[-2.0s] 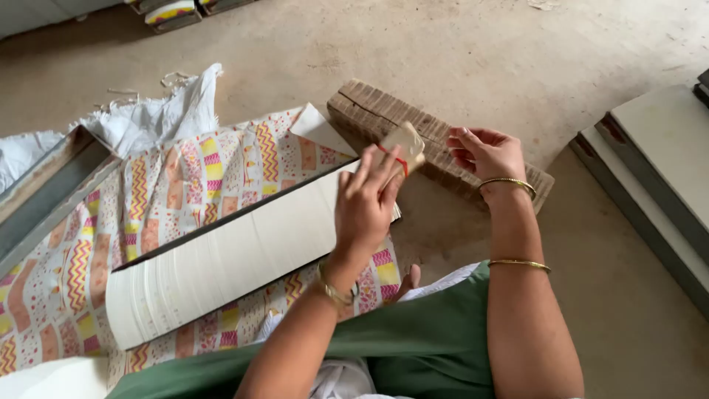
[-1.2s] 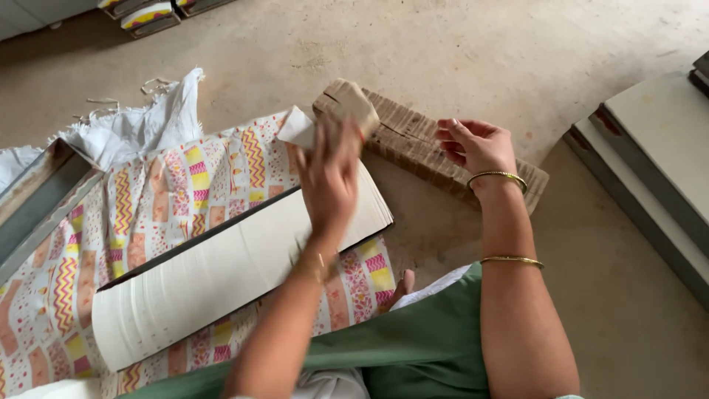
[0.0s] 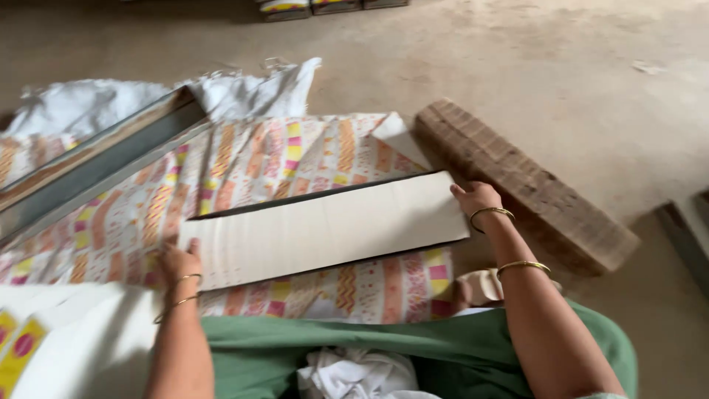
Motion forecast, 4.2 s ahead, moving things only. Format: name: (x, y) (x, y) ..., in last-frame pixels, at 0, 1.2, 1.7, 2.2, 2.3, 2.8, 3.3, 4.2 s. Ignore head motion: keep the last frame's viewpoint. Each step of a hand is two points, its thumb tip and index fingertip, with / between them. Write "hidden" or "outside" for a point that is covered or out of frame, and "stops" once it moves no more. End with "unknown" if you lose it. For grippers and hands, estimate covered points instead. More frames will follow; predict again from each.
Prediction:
metal tray filled with white paper blanks: (325, 231) (315, 227) (317, 236) (385, 222) (489, 226) outside outside outside
left hand: (199, 233)/(169, 236) (201, 231)/(182, 233) (205, 236)/(190, 252) (249, 203)/(231, 209) (280, 184)/(261, 188) (657, 136)/(637, 123) outside outside
right hand: (452, 187)/(466, 187) (453, 212)/(478, 205) (451, 217)/(476, 225) (568, 215)/(592, 231) (666, 258)/(682, 274) outside outside outside

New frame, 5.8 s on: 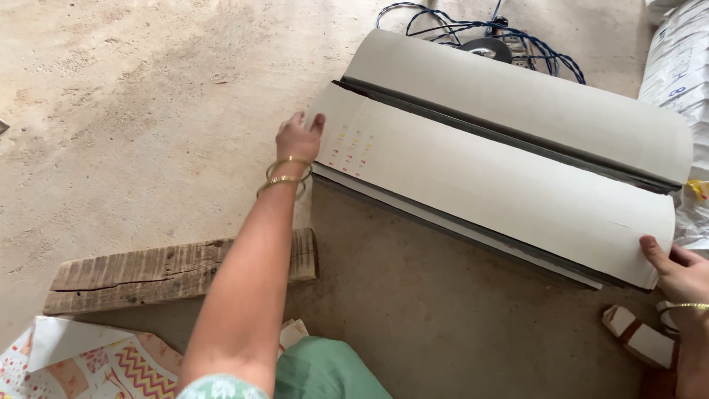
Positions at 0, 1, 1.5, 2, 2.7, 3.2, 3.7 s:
metal tray filled with white paper blanks: (487, 185) (495, 282) (503, 294) (492, 280) (460, 264) outside outside
left hand: (325, 112)/(300, 110) (327, 218)/(308, 203) (331, 233)/(319, 225) (298, 242)/(286, 233) (319, 219)/(306, 211) (200, 386)/(177, 363) outside

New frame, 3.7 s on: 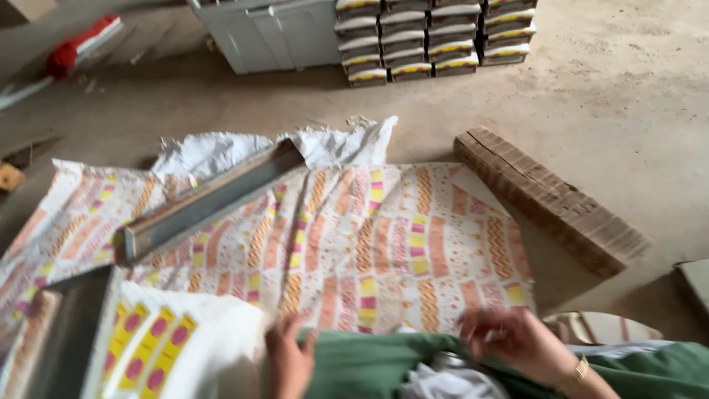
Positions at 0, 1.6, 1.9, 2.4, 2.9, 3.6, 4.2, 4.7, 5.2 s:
empty long metal tray: (216, 199) hidden (400, 204) (415, 220) (421, 225) (402, 235) (395, 234) (376, 227) (386, 243)
long wooden beam: (548, 199) (548, 199) (548, 199) (548, 199) (548, 199) (537, 205) (517, 230) (493, 209) (494, 228)
left hand: (316, 335)/(307, 318) (350, 178)/(350, 169) (470, 210)/(472, 209) (480, 230)/(480, 222) (395, 292)/(393, 259) (394, 271)/(397, 260) (387, 267)/(397, 257) (370, 261)/(373, 250) (388, 269)/(398, 259)
right hand: (470, 354)/(459, 340) (399, 306)/(401, 277) (398, 299)/(407, 272) (399, 317)/(402, 289) (397, 304)/(404, 273) (558, 254)/(594, 212) (524, 279)/(577, 246) (494, 253)/(547, 223) (482, 284)/(542, 260)

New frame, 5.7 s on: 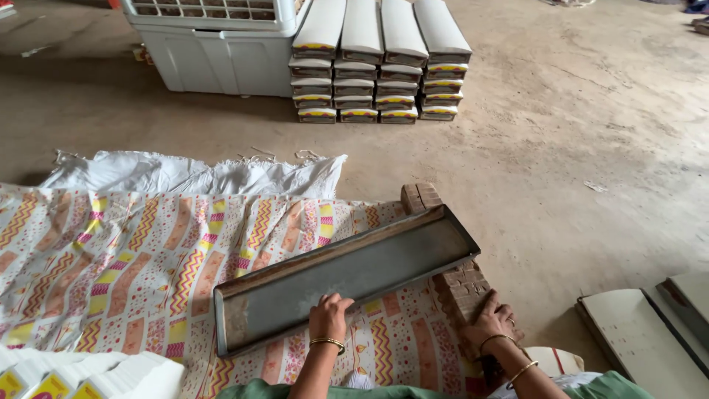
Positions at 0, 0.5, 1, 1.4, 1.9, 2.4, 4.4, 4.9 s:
empty long metal tray: (347, 280) (348, 266) (357, 269) stops
long wooden beam: (454, 275) (453, 260) (418, 205) stops
left hand: (340, 306)/(350, 300) (334, 301)/(348, 292) outside outside outside (256, 380)/(250, 376) outside outside
right hand: (457, 329)/(500, 291) (461, 313)/(496, 279) unknown

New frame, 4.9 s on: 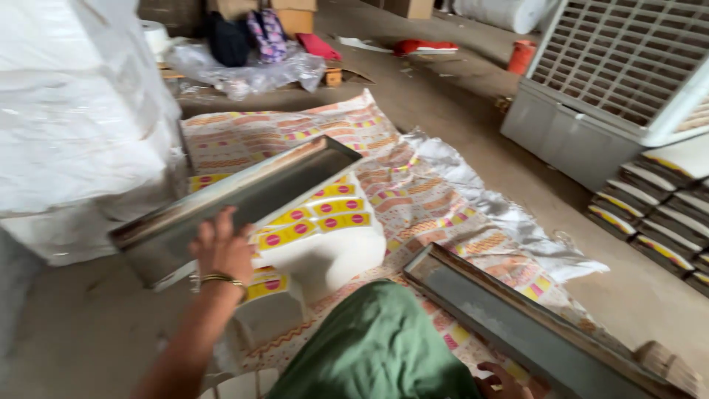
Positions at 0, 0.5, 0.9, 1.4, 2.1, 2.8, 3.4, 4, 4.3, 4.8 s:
empty long metal tray: (236, 211) (240, 219) (244, 217) (250, 201) stops
bunch of yellow and pink printed paper blanks: (338, 214) (338, 214) (338, 214) (338, 214) (350, 211) (347, 206) (342, 208) (343, 210) (347, 215) (375, 202)
left hand: (252, 251)/(251, 228) (313, 229)/(309, 211) (288, 237)/(288, 228) (367, 246)/(369, 222) (357, 228)/(358, 220) (354, 218)/(357, 204) (314, 221)/(317, 193) (305, 226)/(316, 195) (306, 227)/(318, 193) (313, 221)/(324, 187)
right hand: (480, 382)/(480, 366) outside outside outside (379, 208)/(372, 227) (387, 197)/(381, 225) (347, 205)/(365, 215) (355, 202)/(356, 207) (358, 206)/(363, 217) (397, 208)/(394, 203)

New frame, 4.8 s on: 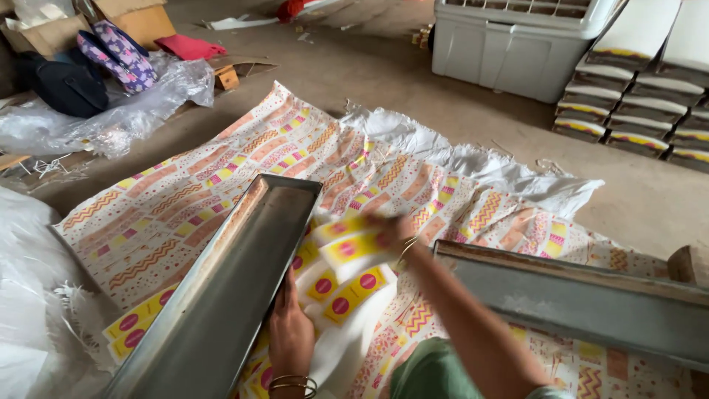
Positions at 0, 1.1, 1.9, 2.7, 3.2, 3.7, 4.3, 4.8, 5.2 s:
bunch of yellow and pink printed paper blanks: (354, 241) (682, 398) (649, 390) (632, 388) (634, 397) outside outside outside outside
left hand: (291, 310)/(287, 261) outside (649, 393)/(629, 374) (636, 373)/(619, 365) outside/(612, 375) outside/(451, 398) outside (465, 396)/(437, 363) (386, 389)/(388, 352)
right hand: (377, 226)/(371, 220) outside/(707, 374) (640, 385)/(641, 390) (653, 380)/(617, 371) outside/(605, 383) outside/(468, 394) outside outside/(543, 374) outside

